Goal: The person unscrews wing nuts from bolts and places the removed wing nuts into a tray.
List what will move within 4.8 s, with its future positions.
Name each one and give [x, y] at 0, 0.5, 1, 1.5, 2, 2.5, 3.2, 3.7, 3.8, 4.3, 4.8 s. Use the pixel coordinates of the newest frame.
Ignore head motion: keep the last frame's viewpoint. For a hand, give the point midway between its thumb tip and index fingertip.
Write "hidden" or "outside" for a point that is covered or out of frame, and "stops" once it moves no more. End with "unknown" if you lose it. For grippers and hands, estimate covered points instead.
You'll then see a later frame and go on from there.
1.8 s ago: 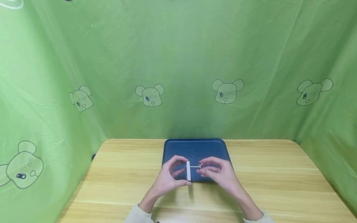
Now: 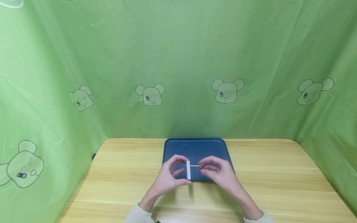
square metal plate with bolt: [189, 170] [189, 170] [190, 171] [189, 171] [189, 170] [189, 169] [188, 169] [190, 176] [190, 177] [197, 191] [198, 193]
left hand: [197, 170] [197, 170] [198, 171] [198, 171] [198, 170] [198, 170] [196, 167] [198, 175] [199, 177] [205, 188] [204, 190]
right hand: [209, 166] [212, 161] [210, 162] [210, 164] [210, 165] [211, 164] [213, 164] [215, 162] [215, 162] [214, 164] [210, 162]

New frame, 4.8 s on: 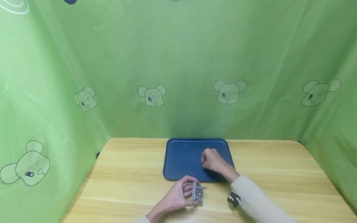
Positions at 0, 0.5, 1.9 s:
small metal wing nut: [203, 168] hidden [194, 158]
left hand: [205, 191] [200, 192] [198, 194]

